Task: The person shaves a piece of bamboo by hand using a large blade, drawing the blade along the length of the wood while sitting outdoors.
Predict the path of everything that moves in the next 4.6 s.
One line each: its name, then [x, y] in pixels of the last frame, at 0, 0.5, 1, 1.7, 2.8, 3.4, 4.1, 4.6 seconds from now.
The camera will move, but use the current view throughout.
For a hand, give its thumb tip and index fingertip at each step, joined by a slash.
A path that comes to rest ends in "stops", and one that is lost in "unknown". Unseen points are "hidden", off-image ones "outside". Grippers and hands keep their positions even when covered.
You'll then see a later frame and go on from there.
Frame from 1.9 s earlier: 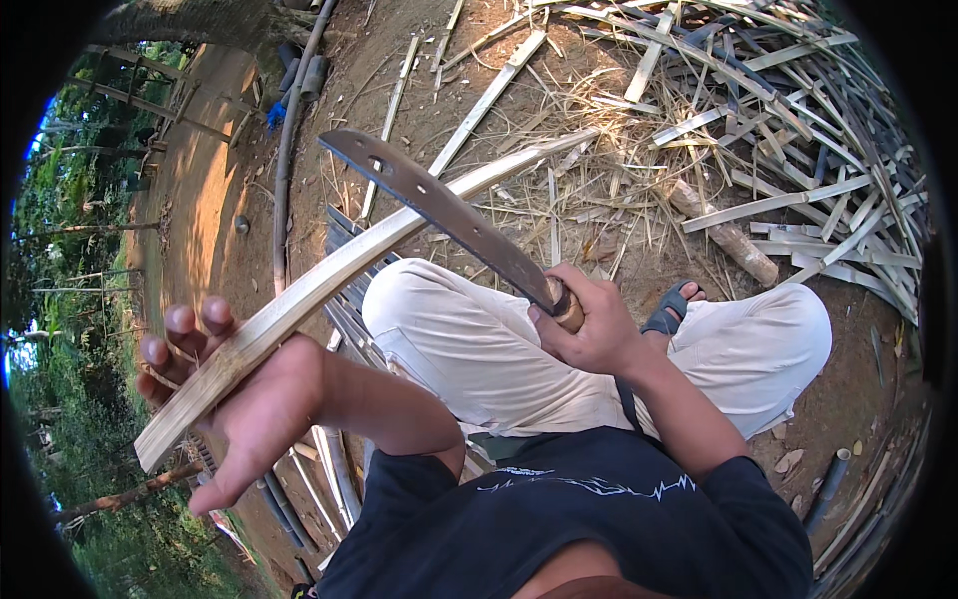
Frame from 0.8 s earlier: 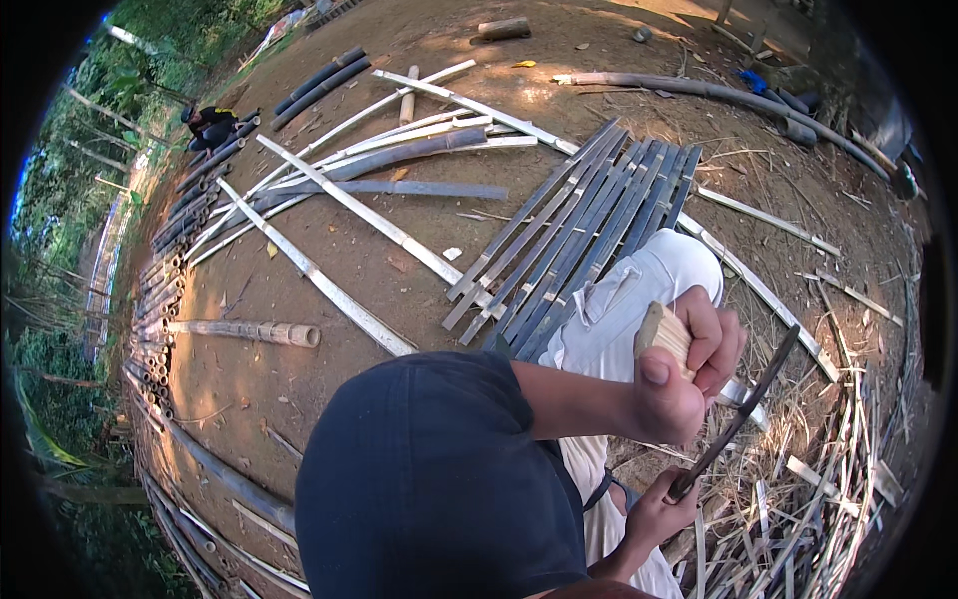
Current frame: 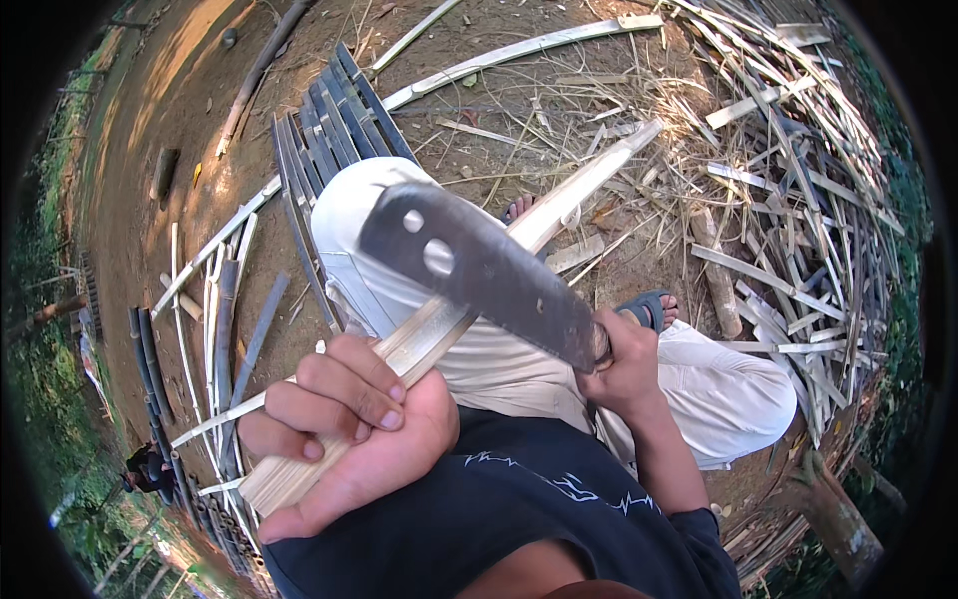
long flat bamboo strip: [443, 320] [501, 228] [542, 220] [543, 199] [548, 185] [545, 186] [553, 174] [549, 151]
machete with holes in the blade and a wooden handle: [501, 285] [538, 223] [596, 191] [597, 178] [599, 173] [637, 155] [642, 159] [650, 158]
left hand: [268, 541]/[315, 442] [251, 523]/[307, 423] [262, 531]/[319, 432] [253, 522]/[305, 422] [247, 514]/[288, 403] [242, 512]/[290, 409] [223, 500]/[277, 399] [182, 445]/[245, 345]
right hand: [588, 322]/[597, 311] [605, 304]/[619, 296] [630, 271]/[639, 267] [636, 256]/[642, 253] [642, 243]/[648, 243] [652, 233]/[659, 234] [647, 228]/[655, 232] [659, 213]/[665, 219]

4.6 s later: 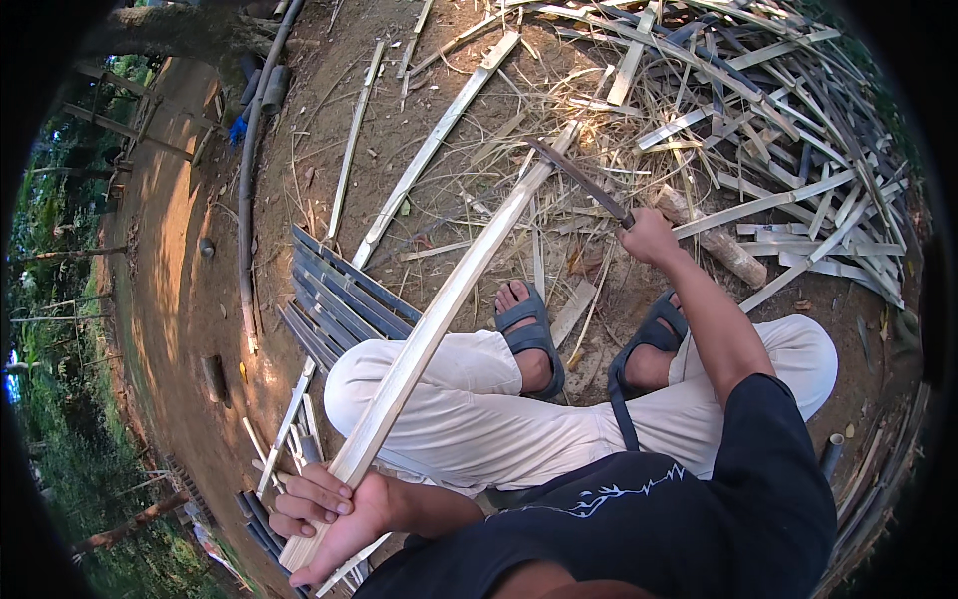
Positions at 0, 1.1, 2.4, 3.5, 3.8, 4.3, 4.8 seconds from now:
long flat bamboo strip: [454, 292] [255, 179] [403, 294] [394, 318] [437, 325] [430, 370] [443, 368]
machete with holes in the blade and a wooden handle: [587, 184] [631, 271] [631, 271] [519, 226] [448, 384] [473, 350] [494, 344]
right hand: [626, 227]/[637, 227] [539, 261]/[521, 268] [517, 178]/[489, 200] [558, 320]/[576, 296] [542, 419]/[553, 366] [570, 410]/[578, 373] [581, 391]/[596, 360]

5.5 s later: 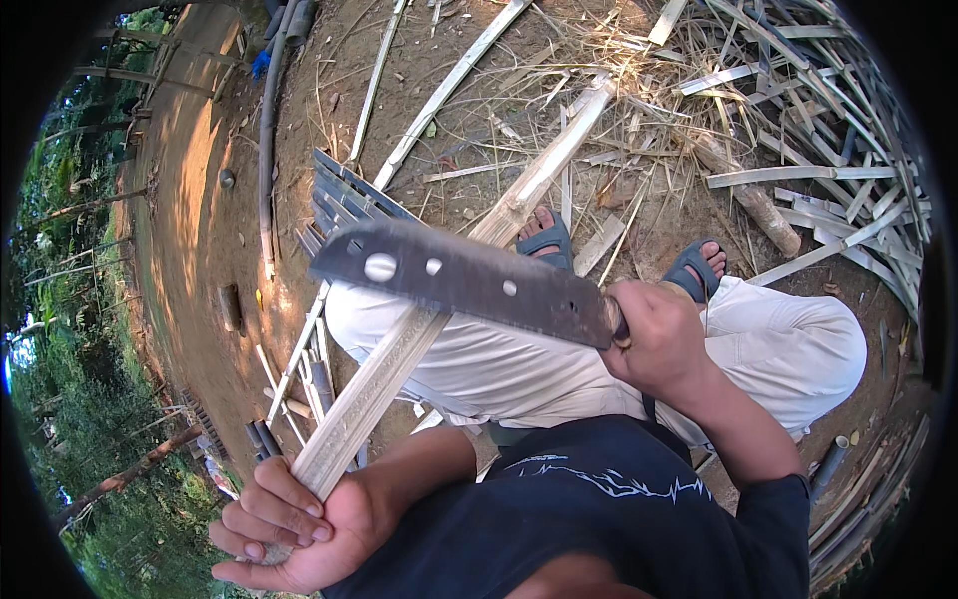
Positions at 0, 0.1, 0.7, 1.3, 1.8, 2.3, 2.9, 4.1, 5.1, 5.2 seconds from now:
long flat bamboo strip: [425, 322] [459, 273] [441, 299] [470, 262] [477, 258] [467, 244] [449, 213] [450, 214] [496, 221] [504, 224]
machete with holes in the blade and a wooden handle: [486, 285] [542, 216] [514, 258] [519, 226] [563, 169] [584, 146] [621, 127] [629, 101] [630, 115] [603, 128]
left hand: [210, 574]/[258, 556] [214, 583]/[264, 564] [212, 570]/[264, 556] [208, 574]/[261, 560] [214, 590]/[271, 575] [204, 570]/[256, 556] [146, 521]/[195, 516] [149, 487]/[194, 484] [182, 543]/[212, 516] [190, 538]/[220, 514]
right hand: [606, 308]/[632, 293] [624, 278]/[642, 263] [616, 275]/[634, 260] [612, 288]/[629, 275] [626, 230]/[645, 222] [627, 214]/[644, 205] [642, 183]/[657, 181] [658, 150]/[669, 153] [647, 183]/[661, 182] [636, 185]/[651, 186]

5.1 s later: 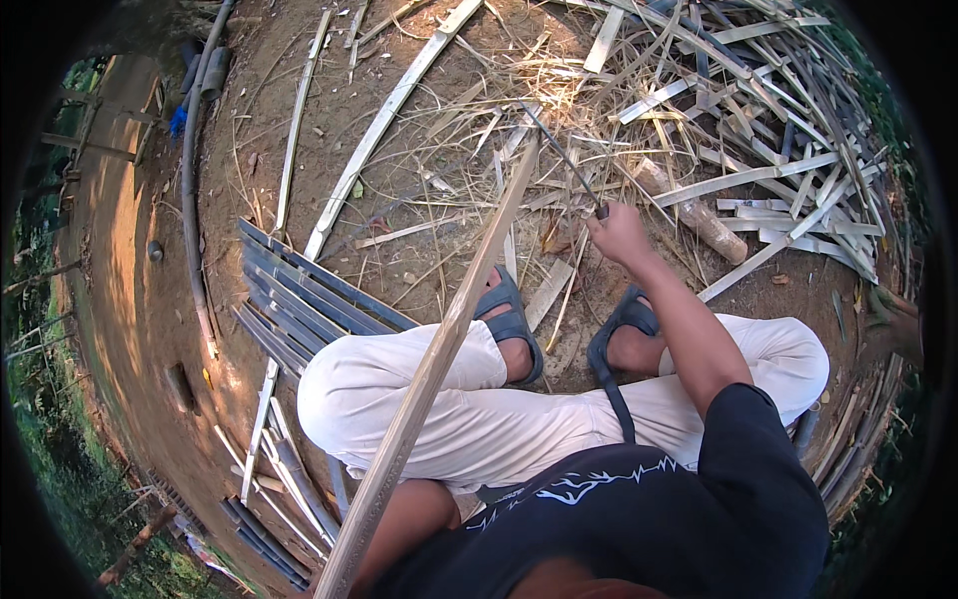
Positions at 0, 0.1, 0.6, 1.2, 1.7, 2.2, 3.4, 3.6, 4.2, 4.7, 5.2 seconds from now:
long flat bamboo strip: [454, 326] [460, 322] [458, 314] [437, 301] [438, 317] [430, 305] [377, 271] [375, 275] [361, 273] [350, 270] [344, 264]
machete with holes in the blade and a wooden handle: [567, 162] [541, 181] [562, 145] [549, 145] [561, 152] [536, 152] [570, 148] [532, 154] [466, 176] [528, 146] [553, 131]
left hand: outside outside outside outside outside outside [168, 597]/[190, 568] [177, 598]/[200, 568] outside/[184, 559] [181, 598]/[174, 544] [177, 576]/[168, 524]
right hand: [588, 225]/[601, 222] [578, 231]/[592, 228] [584, 197]/[598, 199] [579, 187]/[589, 187] [597, 195]/[605, 190] [585, 196]/[588, 193] [576, 191]/[587, 194] [566, 205]/[576, 204] [524, 233]/[537, 223] [568, 190]/[579, 189] [576, 176]/[585, 175]

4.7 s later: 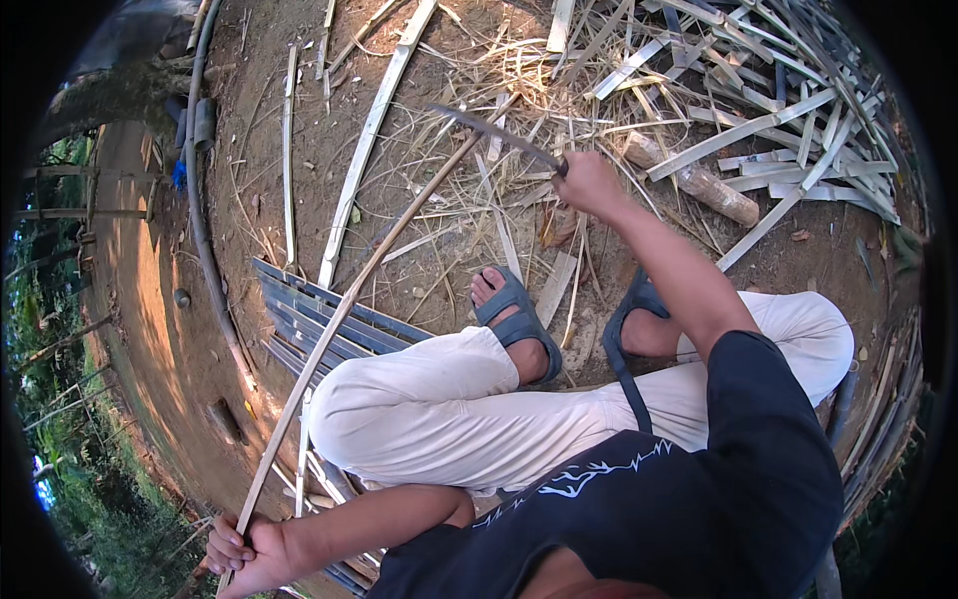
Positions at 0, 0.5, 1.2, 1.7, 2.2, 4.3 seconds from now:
long flat bamboo strip: [352, 294] [347, 288] [340, 297] [353, 300] [363, 298] [202, 198]
machete with holes in the blade and a wooden handle: [512, 139] [536, 120] [515, 118] [489, 132] [519, 107] [562, 203]
left hand: outside/[212, 559] [217, 588]/[207, 542] [219, 587]/[221, 552] outside/[240, 571] outside/[237, 571] unknown
right hand: [560, 178]/[572, 174] [568, 161]/[578, 159] [564, 162]/[571, 156] [567, 153]/[575, 149] [578, 142]/[585, 140] [633, 326]/[636, 321]

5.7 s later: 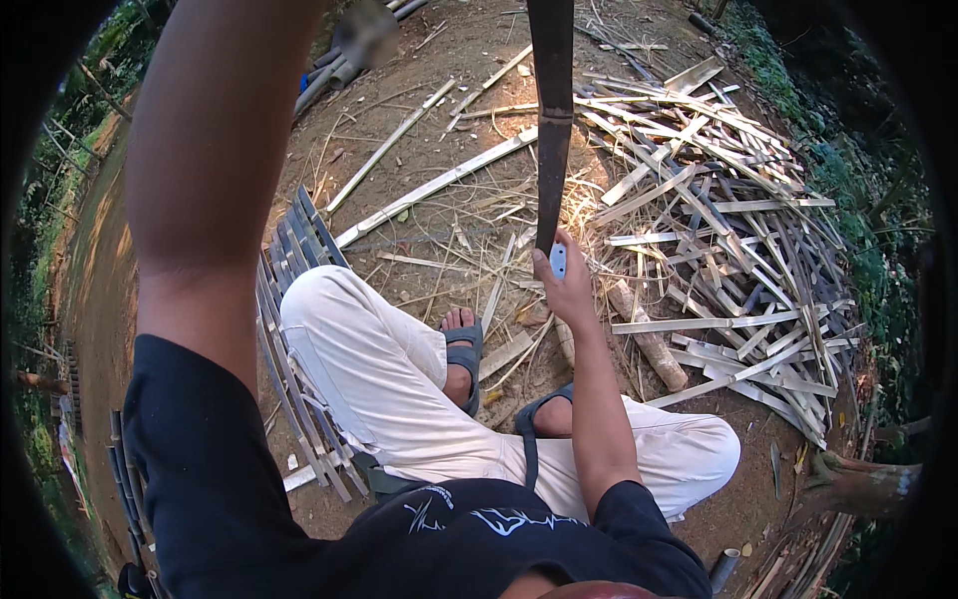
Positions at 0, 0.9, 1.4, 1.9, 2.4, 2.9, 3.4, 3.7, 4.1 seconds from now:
long flat bamboo strip: [555, 97] [570, 199] [514, 274] [479, 265] [470, 274] [473, 279] [461, 287] [476, 261] [483, 255]
machete with holes in the blade and a wooden handle: [558, 267] [558, 267] [558, 267] [564, 282] [450, 309] [435, 354] [511, 270] [516, 231] [522, 218]
right hand: [536, 251]/[556, 232] [546, 244]/[571, 220] [526, 269]/[520, 263] [561, 332]/[581, 315] [523, 374]/[527, 345] [524, 397]/[522, 366] [569, 324]/[575, 309] [578, 280]/[582, 262] [579, 253]/[584, 240]

